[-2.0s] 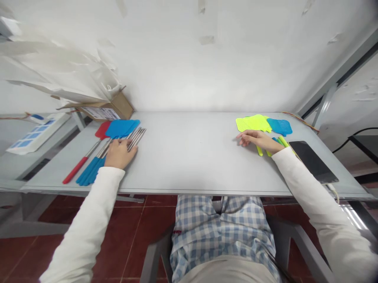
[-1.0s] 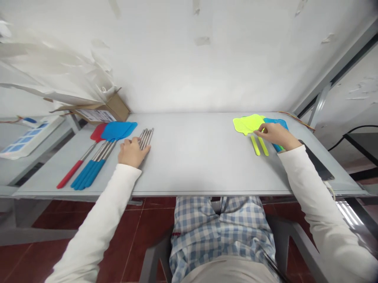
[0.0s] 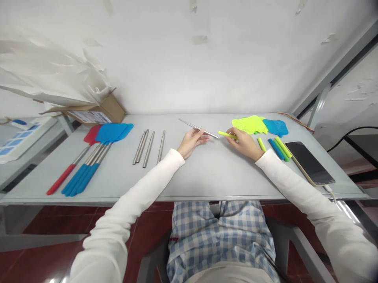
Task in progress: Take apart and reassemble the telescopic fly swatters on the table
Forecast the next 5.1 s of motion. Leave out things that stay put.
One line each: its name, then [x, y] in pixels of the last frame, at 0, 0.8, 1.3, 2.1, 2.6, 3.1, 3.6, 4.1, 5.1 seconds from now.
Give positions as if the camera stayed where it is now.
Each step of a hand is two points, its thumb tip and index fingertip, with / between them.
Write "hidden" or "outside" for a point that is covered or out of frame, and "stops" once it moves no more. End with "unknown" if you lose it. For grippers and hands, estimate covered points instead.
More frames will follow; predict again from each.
steel telescopic rod: [198, 129] [197, 132] [204, 129] [205, 128] [208, 131] [208, 123] [207, 133] stops
neon yellow handle grip: [227, 135] [229, 135] [220, 148] [212, 150] [208, 153] [194, 144] [182, 136] [182, 138] [183, 141]
neon yellow swatter head: [246, 125] [246, 125] [246, 125] [244, 125] [246, 124] [243, 125] [248, 117] [242, 117] [244, 117]
left hand: [205, 130]/[203, 133] [206, 134]/[204, 132] [215, 137]/[213, 136] [211, 135]/[212, 132] [211, 136]/[212, 133] [203, 131]/[206, 125] [201, 136]/[207, 131] stops
right hand: [226, 138]/[226, 136] [227, 138]/[227, 137] [216, 147]/[217, 147] [235, 130]/[237, 130] [245, 133]/[252, 125] [248, 131]/[258, 118] [245, 125]/[246, 119] [238, 127]/[238, 118] [238, 127]/[238, 120]

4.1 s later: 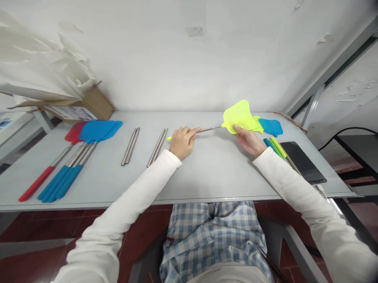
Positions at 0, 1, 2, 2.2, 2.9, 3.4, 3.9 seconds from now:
steel telescopic rod: [202, 130] [202, 132] [202, 135] [203, 136] [107, 142] [115, 140] [114, 143]
steel telescopic rod: [155, 149] [155, 149] [155, 149] [155, 149] [155, 149] [155, 149] [160, 141]
steel telescopic rod: [132, 146] [132, 146] [132, 146] [132, 146] [132, 146] [132, 146] [151, 141]
steel telescopic rod: [129, 147] [129, 147] [129, 147] [129, 147] [129, 147] [129, 147] [147, 141]
neon yellow handle grip: [175, 138] [176, 140] [175, 144] [175, 145] [127, 159] [92, 169] [95, 167]
neon yellow swatter head: [238, 116] [240, 116] [240, 120] [241, 120] [122, 122] [133, 123] [132, 124]
left hand: [195, 135]/[200, 130] [197, 135]/[202, 131] [201, 137]/[203, 135] [201, 136]/[203, 135] [105, 147]/[104, 147] [122, 145]/[115, 136] [163, 147]/[161, 142]
right hand: [234, 126]/[234, 117] [234, 126]/[234, 119] [231, 131]/[230, 120] [230, 131]/[229, 120] [223, 143]/[219, 140] [222, 145]/[219, 144] [224, 143]/[222, 144]

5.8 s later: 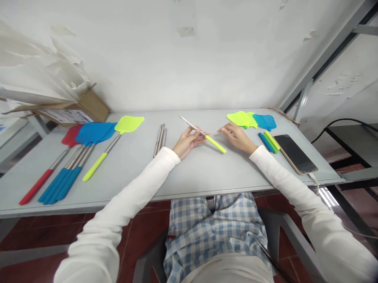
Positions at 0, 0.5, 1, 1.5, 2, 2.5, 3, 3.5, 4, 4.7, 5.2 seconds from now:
steel telescopic rod: [194, 127] [195, 128] [204, 130] [199, 128] [199, 128] [198, 131] [196, 132] [196, 133] [130, 135] [131, 142] [132, 142]
neon yellow handle grip: [216, 144] [200, 149] [174, 143] [171, 142] [170, 142] [170, 145] [170, 145] [170, 145] hidden hidden [119, 164]
neon yellow swatter head: [239, 119] [240, 115] [233, 110] [231, 109] [231, 110] [229, 113] [227, 115] [227, 112] [148, 108] [145, 123] [145, 123]
left hand: [201, 130]/[199, 132] [196, 125]/[199, 129] [201, 132]/[200, 129] [197, 131]/[197, 127] [197, 132]/[197, 127] [197, 133]/[199, 130] [197, 133]/[199, 133] [198, 132]/[198, 131] [129, 142]/[130, 136] [132, 148]/[129, 141] [170, 154]/[169, 148]
right hand: [224, 129]/[220, 132] [238, 124]/[250, 114] [237, 115]/[238, 114] [229, 118]/[230, 112] [229, 119]/[228, 113] [225, 123]/[225, 117] [223, 126]/[223, 118] [224, 126]/[222, 120] [223, 131]/[223, 133] [260, 136]/[260, 134] [258, 142]/[260, 138]

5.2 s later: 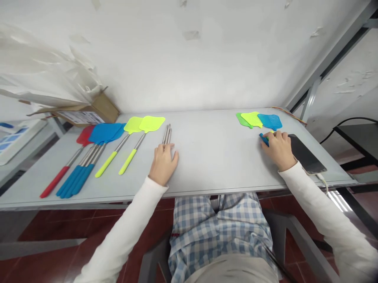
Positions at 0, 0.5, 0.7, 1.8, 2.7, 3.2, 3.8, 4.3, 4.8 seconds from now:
steel telescopic rod: [169, 142] [169, 140] [177, 142] [201, 124] [201, 114] [211, 124] [212, 125] [210, 123] [208, 123]
blue handle grip: [265, 141] [254, 140] [254, 140] [228, 127] [207, 138] [198, 134] [185, 129] [184, 130] [181, 131]
blue swatter head: [270, 121] [270, 121] [270, 121] [270, 121] [270, 121] [268, 120] [248, 105] [243, 109] [242, 110]
left hand: [175, 153]/[175, 147] [171, 144]/[170, 141] [180, 146]/[178, 145] [198, 122]/[194, 123] [207, 122]/[206, 129] [204, 126]/[205, 123] [206, 130]/[207, 126] [203, 128]/[204, 125] [202, 128]/[202, 125]
right hand: [263, 142]/[265, 137] [250, 142]/[249, 137] [252, 140]/[251, 138] [226, 128]/[220, 127] [245, 111]/[245, 111] [265, 123]/[277, 118] [251, 108]/[254, 108] [243, 116]/[245, 113] [240, 119]/[243, 115]

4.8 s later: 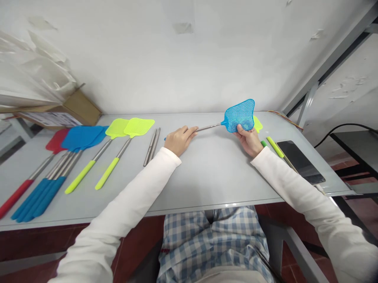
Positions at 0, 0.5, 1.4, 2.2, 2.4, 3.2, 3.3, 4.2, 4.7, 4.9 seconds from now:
steel telescopic rod: [102, 150] [102, 150] [102, 150] [120, 150] [127, 150] [136, 151] [136, 151] [128, 152] [117, 149] [117, 150]
steel telescopic rod: [124, 149] [124, 149] [124, 149] [126, 148] [135, 147] [144, 147] [144, 147] [132, 149] [121, 147] [121, 148]
steel telescopic rod: [203, 129] [203, 131] [83, 148] [113, 145] [126, 146] [95, 155] [91, 156] [89, 160] stops
neon yellow handle grip: [80, 177] [80, 177] [80, 177] [107, 174] [120, 176] [139, 175] [139, 175] [123, 181] [116, 181] [113, 181]
neon yellow handle grip: [108, 174] [108, 174] [108, 174] [113, 172] [128, 172] [145, 169] [145, 169] [128, 175] [122, 174] [119, 174]
blue handle grip: [171, 138] [171, 140] hidden hidden hidden hidden hidden [69, 191] stops
green handle grip: [266, 145] [266, 145] [266, 145] [266, 145] [266, 145] [266, 145] [266, 145] [266, 145] [266, 145] [268, 153]
neon yellow swatter head: [118, 128] [118, 128] [118, 128] [125, 131] [128, 129] [128, 132] [128, 132] [128, 131] [120, 131] [121, 130]
neon yellow swatter head: [139, 127] [139, 127] [139, 127] [142, 128] [141, 130] [144, 127] [144, 127] [135, 129] [127, 127] [128, 127]
blue swatter head: [240, 116] [240, 117] [110, 119] [132, 115] [146, 117] [109, 131] [105, 133] stops
left hand: [196, 133]/[196, 129] [196, 134]/[197, 133] [79, 156]/[81, 156] [111, 153]/[110, 151] [123, 155]/[124, 152] unknown
right hand: [237, 124]/[240, 120] [236, 127]/[239, 121] [229, 135]/[230, 134] [227, 139]/[228, 137] [227, 139]/[227, 138] [226, 140]/[226, 140] [225, 140]/[226, 140] [225, 142]/[224, 142] [260, 129]/[258, 130] [268, 143]/[268, 143]

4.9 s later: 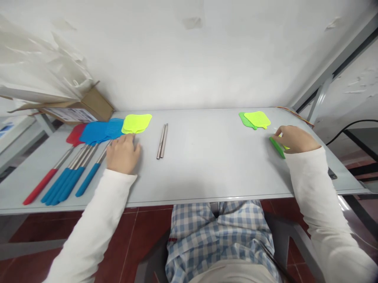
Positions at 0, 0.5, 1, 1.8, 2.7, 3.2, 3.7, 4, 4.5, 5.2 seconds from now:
steel telescopic rod: [164, 141] [165, 137] [211, 129] [201, 129] [201, 131] [203, 133] [204, 125] [204, 123] [198, 116] [211, 131]
neon yellow handle grip: [127, 171] [118, 170] stops
green handle grip: [278, 147] [253, 140] [230, 135] [233, 133] [232, 135] [227, 140] [217, 145] [214, 144] [208, 142] [182, 136]
green swatter head: [246, 120] [246, 120] [246, 120] [246, 120] [246, 120] [246, 120] [246, 120] [246, 120] [240, 124] [238, 128]
neon yellow swatter head: [258, 119] [258, 119] [258, 119] [258, 119] [258, 119] [258, 119] [256, 116] [268, 118] stops
left hand: [139, 144]/[138, 136] [169, 140]/[165, 134] [213, 131]/[212, 131] [210, 130]/[203, 129] [211, 134]/[204, 131] [222, 139]/[214, 137] [213, 127]/[209, 133] [209, 124]/[212, 131] [202, 121]/[209, 125] [207, 133]/[208, 129]
right hand: [277, 139]/[277, 139] [255, 143]/[252, 140] [224, 135]/[220, 134] [227, 136]/[226, 131] [226, 137]/[227, 137] [220, 142]/[222, 140] [248, 117]/[249, 114] [256, 119]/[262, 120] [237, 128]/[238, 128] [235, 137]/[240, 119]

